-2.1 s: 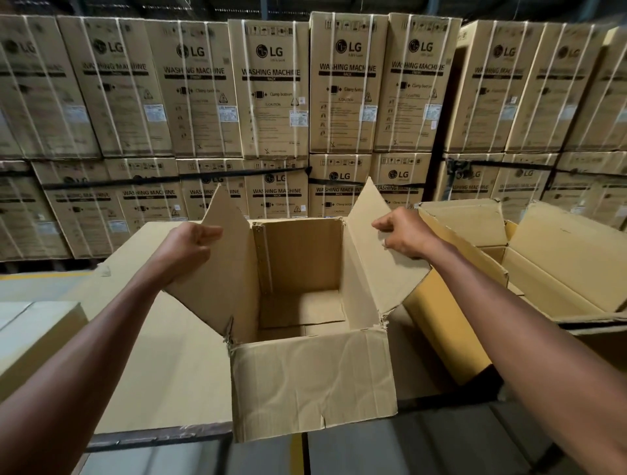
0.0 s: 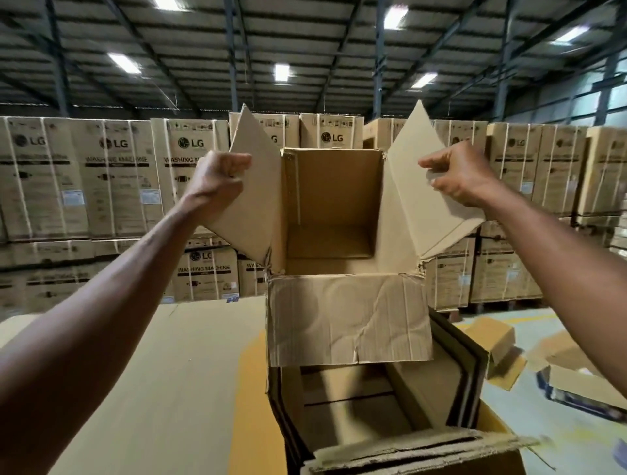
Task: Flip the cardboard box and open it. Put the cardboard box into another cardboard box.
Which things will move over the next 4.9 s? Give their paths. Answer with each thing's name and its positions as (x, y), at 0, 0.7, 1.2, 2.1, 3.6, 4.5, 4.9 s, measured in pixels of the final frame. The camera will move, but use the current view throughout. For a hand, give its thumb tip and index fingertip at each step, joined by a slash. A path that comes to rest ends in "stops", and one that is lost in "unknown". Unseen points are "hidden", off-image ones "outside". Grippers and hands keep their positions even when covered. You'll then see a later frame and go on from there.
worn open cardboard box with creased flap: (336, 245) (371, 338) (366, 358) (367, 367) (276, 372) hidden hidden
left hand: (233, 187)/(247, 156) (278, 272)/(286, 259) (278, 302)/(280, 292) (251, 343)/(264, 326) outside outside outside
right hand: (434, 178)/(426, 154) (441, 264)/(424, 251) (439, 293)/(421, 281) (452, 318)/(443, 307) outside outside outside

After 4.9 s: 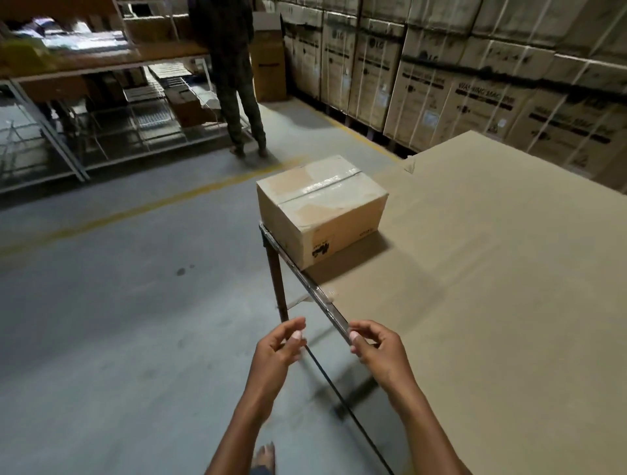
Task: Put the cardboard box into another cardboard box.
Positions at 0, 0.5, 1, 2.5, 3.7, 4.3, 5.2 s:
small taped Pico cardboard box: (321, 209) (321, 209) (317, 208) (370, 240) (412, 299) (403, 282) (410, 299)
left hand: (297, 330)/(304, 317) (271, 216)/(278, 208) (256, 179)/(260, 179) (300, 210)/(319, 212) (352, 301)/(378, 293) (357, 247)/(369, 238) (371, 228)/(375, 250)
right hand: (353, 334)/(349, 326) (331, 258)/(333, 251) (322, 211)/(338, 227) (372, 240)/(381, 250) (422, 370)/(420, 371) (353, 271)/(381, 264) (448, 324)/(455, 318)

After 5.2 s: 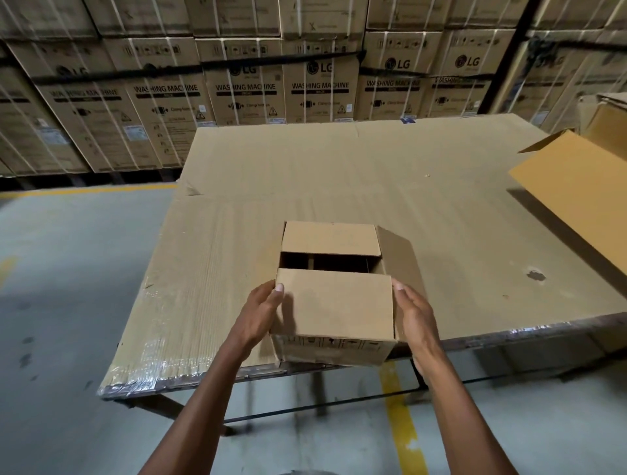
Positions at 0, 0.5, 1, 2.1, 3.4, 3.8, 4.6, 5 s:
small taped Pico cardboard box: (335, 292) (331, 304) (329, 295) (330, 287) (328, 286) (328, 285) (406, 320) (566, 316)
left hand: (282, 277)/(292, 288) (297, 356)/(281, 296) (299, 342)/(284, 334) (316, 243)/(313, 203) (251, 279)/(257, 268) (259, 263)/(266, 244) (328, 282)/(348, 249) (455, 256)/(487, 218)
right hand: (397, 284)/(389, 276) (363, 365)/(384, 299) (353, 350)/(372, 346) (326, 367)/(336, 319) (404, 290)/(399, 268) (410, 269)/(403, 241) (518, 345)/(510, 301) outside

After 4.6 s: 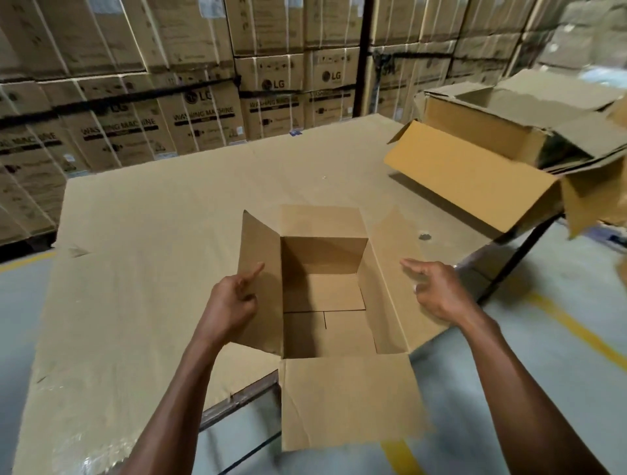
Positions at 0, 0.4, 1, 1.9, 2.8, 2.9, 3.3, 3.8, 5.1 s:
small taped Pico cardboard box: (331, 306) (437, 259) (603, 68) outside (572, 72) (573, 73) (570, 80) (537, 109) (528, 120)
left hand: (252, 296)/(261, 259) (348, 237)/(362, 199) (521, 9)/outside outside (561, 26)/(557, 15) (562, 27)/(558, 16) (559, 43)/(550, 32) (521, 99)/(514, 92) (516, 122)/(509, 122)
right hand: (418, 293)/(404, 261) (533, 241)/(519, 208) outside outside (613, 41)/(597, 31) (611, 42)/(596, 32) (608, 42)/(593, 33) (564, 89)/(549, 85) (552, 114)/(542, 109)

